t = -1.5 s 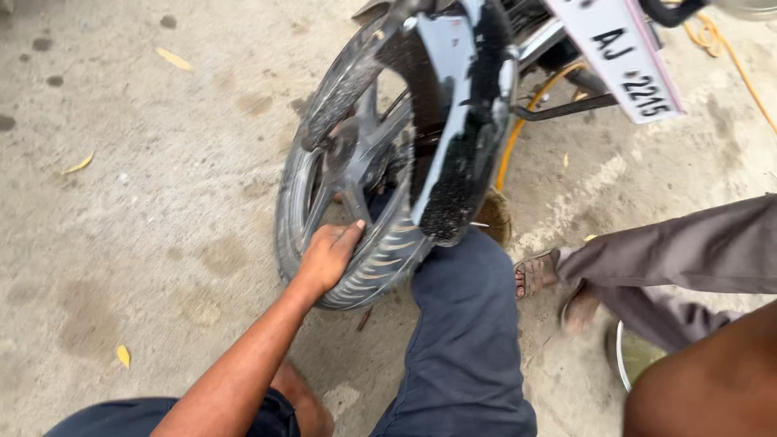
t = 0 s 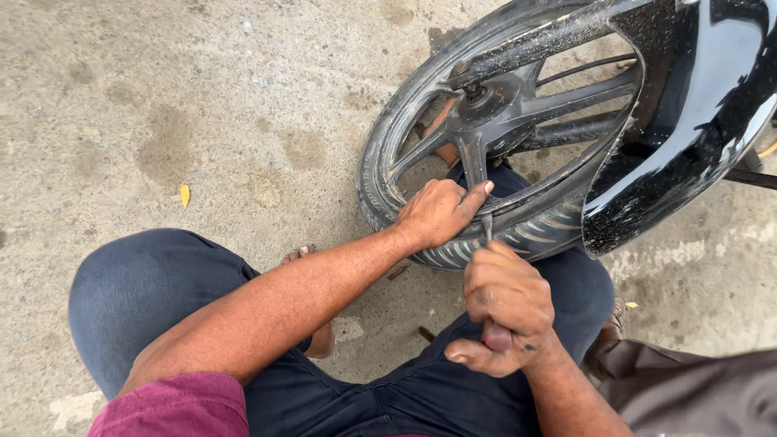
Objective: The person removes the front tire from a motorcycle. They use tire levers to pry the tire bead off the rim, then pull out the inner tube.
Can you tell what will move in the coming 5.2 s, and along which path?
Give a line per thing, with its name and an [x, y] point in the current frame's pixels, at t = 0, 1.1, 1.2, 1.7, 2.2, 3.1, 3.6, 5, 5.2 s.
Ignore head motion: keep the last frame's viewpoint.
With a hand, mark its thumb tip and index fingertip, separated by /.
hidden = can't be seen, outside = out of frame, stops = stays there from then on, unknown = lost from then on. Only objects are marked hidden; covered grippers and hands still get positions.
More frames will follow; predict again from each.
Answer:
motorcycle front wheel with black tire: [498, 127] [492, 132] [493, 133] [514, 133] [532, 120] [524, 121] [532, 118] [535, 114] [538, 113]
tire lever with red handle: [492, 279] [531, 282] [538, 281] [563, 306] [619, 161] [643, 157] [589, 160] [591, 250] [618, 300]
left hand: [492, 184]/[458, 220] [493, 167]/[476, 171] [475, 189]/[460, 200] [544, 174]/[515, 203] [515, 190]/[490, 218] [568, 172]/[544, 191] [516, 170]/[491, 156] [523, 193]/[498, 218] [574, 191]/[533, 206]
right hand: [440, 351]/[483, 320] [522, 365]/[560, 384] [544, 371]/[566, 379] [558, 377]/[573, 379] [687, 170]/[610, 162] [589, 206]/[585, 193] [640, 170]/[578, 165] [709, 331]/[665, 318] [692, 365]/[660, 348]

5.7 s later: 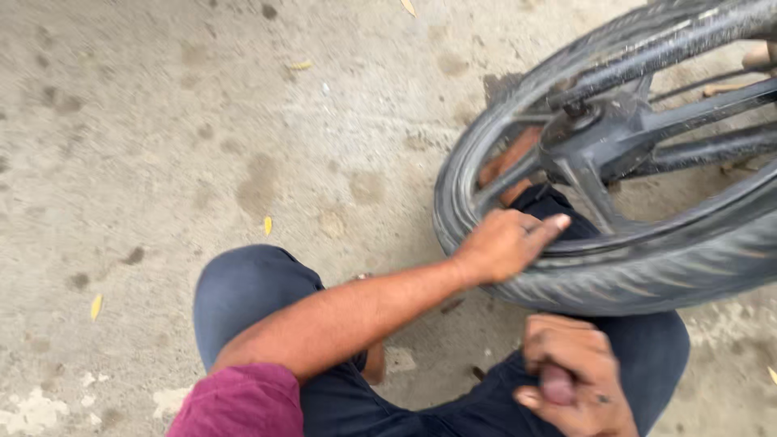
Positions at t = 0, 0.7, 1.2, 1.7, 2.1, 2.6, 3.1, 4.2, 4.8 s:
motorcycle front wheel with black tire: [601, 158] [594, 128] [610, 100] [578, 71] [599, 64] [571, 127] stops
tire lever with red handle: [555, 376] [514, 310] [485, 264] [774, 70] [645, 131] [560, 197] hidden [415, 27] [472, 41]
tire lever with red handle: hidden hidden hidden hidden hidden hidden [588, 322] [511, 312] [454, 242]
left hand: [568, 220]/[533, 251] [644, 288]/[635, 203] [574, 161]/[582, 4] [538, 104]/outside [517, 105]/outside [574, 222]/[613, 163] [654, 263]/[659, 235] [404, 43]/[431, 33] [463, 48]/[471, 51]
right hand: [509, 398]/[539, 368] [483, 317]/[488, 277] [448, 288]/[483, 275] outside/[715, 89] [647, 187]/[598, 120] [655, 274]/[686, 246] [595, 368]/[606, 365] [534, 383]/[544, 348] [459, 268]/[464, 246]

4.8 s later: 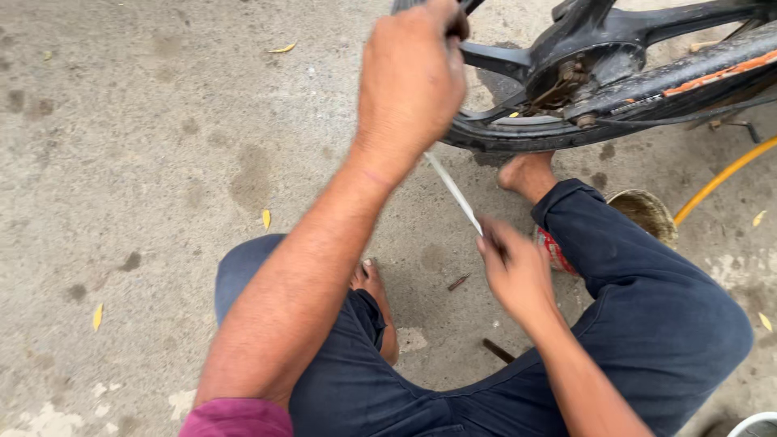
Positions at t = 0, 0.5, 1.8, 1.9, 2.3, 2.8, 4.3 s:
tire lever with red handle: [459, 24] [435, 26] [372, 53] [372, 56] [388, 64] [424, 48] [463, 90]
tire lever with red handle: [471, 216] [484, 213] [712, 216] [694, 207] [700, 15] [617, 102] [516, 15]
left hand: [452, 32]/[460, 33] [432, 31]/[439, 33] [376, 69]/[360, 74] [371, 76]/[361, 92] [392, 76]/[377, 88] [451, 84]/[414, 43] [467, 100]/[449, 94]
right hand: [481, 240]/[481, 218] [493, 236]/[493, 225] [723, 274]/[729, 253] [710, 269]/[719, 239] [708, 100]/[722, 78] [641, 174]/[657, 147] outside

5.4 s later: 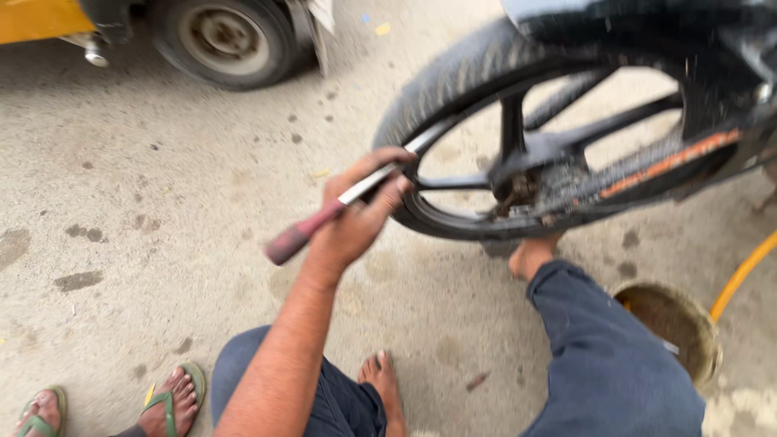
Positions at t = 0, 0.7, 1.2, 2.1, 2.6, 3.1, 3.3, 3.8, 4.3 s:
tire lever with red handle: [350, 197] [335, 206] [334, 176] [401, 181] [440, 204] [464, 211] [461, 229] [390, 200] [317, 180]
tire lever with dark red handle: hidden [774, 363] outside [608, 94] [549, 88] [586, 95] [553, 126] [547, 141] [525, 139]
left hand: [403, 184]/[409, 159] [387, 170]/[399, 159] [389, 145]/[399, 139] [408, 150]/[412, 134] [433, 172]/[424, 159] [433, 177]/[425, 152] [432, 179]/[426, 154] [415, 154]/[410, 126] [369, 191]/[385, 137]
right hand: [521, 248]/[532, 220] [596, 266]/[608, 261] [723, 371]/[703, 368] [598, 116]/[618, 84] [563, 102]/[590, 101] [567, 134]/[613, 131] [521, 150]/[543, 160] [505, 144]/[526, 154] [484, 142]/[504, 112]

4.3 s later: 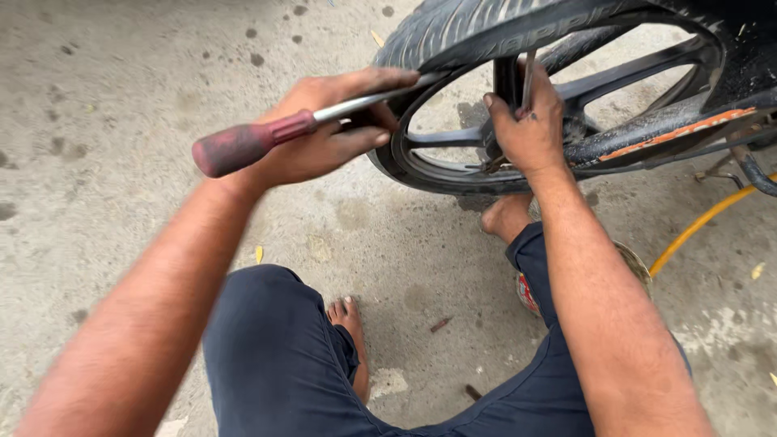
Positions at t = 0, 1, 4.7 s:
tire lever with red handle: [318, 118] [480, 160] [477, 180]
left hand: [383, 135]/[409, 71] [509, 199]/[490, 189] [484, 163]/[470, 167]
right hand: [490, 93]/[515, 61] [486, 93]/[522, 58] [542, 128]/[561, 124]

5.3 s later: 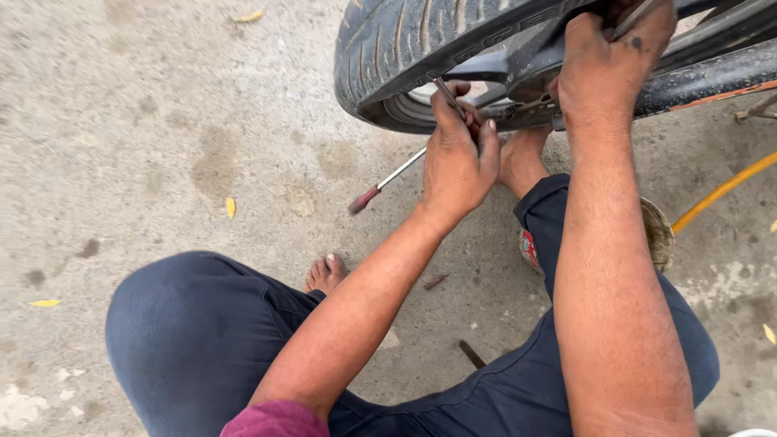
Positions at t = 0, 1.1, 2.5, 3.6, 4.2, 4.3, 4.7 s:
motorcycle front wheel with black tire: [522, 55] [522, 55] [581, 28] [597, 1] [625, 25] [622, 14] [615, 19]
tire lever with red handle: [461, 112] [462, 145] [587, 194] hidden hidden hidden hidden
tire lever with dark red handle: [625, 22] [630, 41] [772, 73] stops
left hand: [488, 125]/[467, 93] [436, 159]/[436, 155] [495, 81]/outside [483, 37]/outside [473, 46]/outside [469, 46]/outside [433, 64]/outside
right hand: [592, 27]/[614, 6] [570, 31]/[611, 6] [572, 228]/[596, 186] [388, 138]/[418, 98] [166, 239]/[167, 132] outside/[12, 364] [349, 202]/[362, 144]

